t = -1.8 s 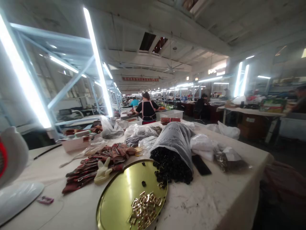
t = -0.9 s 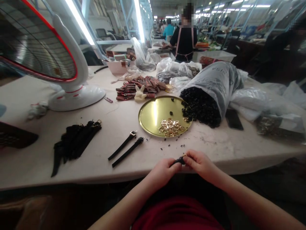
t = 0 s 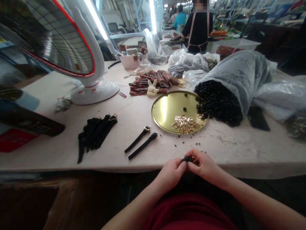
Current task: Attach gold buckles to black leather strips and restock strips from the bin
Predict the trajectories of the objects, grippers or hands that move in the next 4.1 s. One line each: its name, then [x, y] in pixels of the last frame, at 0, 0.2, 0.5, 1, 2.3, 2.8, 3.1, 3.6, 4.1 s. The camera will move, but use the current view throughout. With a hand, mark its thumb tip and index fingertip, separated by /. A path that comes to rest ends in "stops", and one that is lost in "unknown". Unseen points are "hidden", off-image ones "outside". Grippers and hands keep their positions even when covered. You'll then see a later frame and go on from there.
black strap with gold buckle: [187, 159] [184, 159] [183, 159] [153, 138] [139, 143] stops
black strap with gold buckle: [138, 139] [138, 139] [138, 139] [138, 139] [142, 129] [143, 127] [144, 125] [136, 135] [130, 135]
left hand: [187, 164]/[186, 172] [184, 164]/[185, 173] [183, 165]/[183, 173] [158, 144]/[156, 145] [141, 131]/[145, 128] [145, 129]/[145, 126] [144, 130]/[146, 124] [140, 132]/[140, 129] [132, 132]/[132, 132]
right hand: [188, 165]/[185, 161] [186, 165]/[183, 160] [185, 165]/[182, 160] [187, 146]/[182, 139] [196, 151]/[195, 146] stops

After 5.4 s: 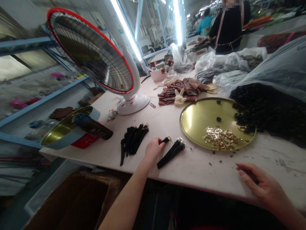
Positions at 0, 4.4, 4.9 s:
pile of buckled black straps: [133, 139] [135, 133] [133, 134]
left hand: [165, 143]/[162, 144] [135, 142]/[127, 141] [131, 141]/[128, 139]

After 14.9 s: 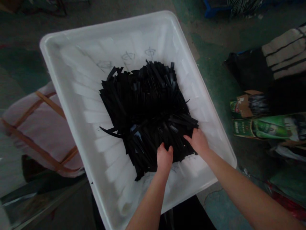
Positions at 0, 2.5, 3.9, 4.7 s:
large bundle of black leather strips: [178, 137] [167, 115] hidden hidden
right hand: [185, 135]/[193, 129] [165, 119]/[166, 117] unknown

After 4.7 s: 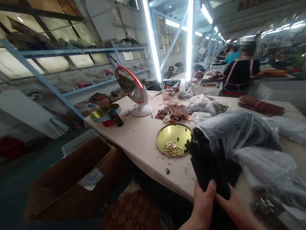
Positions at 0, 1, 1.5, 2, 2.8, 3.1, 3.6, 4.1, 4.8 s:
large bundle of black leather strips: [209, 166] [144, 133] [143, 136] stops
small handful of black leather strips: hidden hidden hidden hidden [132, 132] [152, 153] [156, 174] [157, 180] [157, 181]
single black leather strip: hidden hidden hidden hidden hidden hidden [157, 176] [157, 181] [156, 184]
right hand: [213, 191]/[215, 184] [144, 135]/[149, 134] [146, 140]/[150, 135] [140, 155]/[143, 149] [140, 162]/[144, 159] [149, 153]/[152, 154] [160, 170]/[160, 171] [162, 175]/[168, 174] [162, 178]/[166, 176]

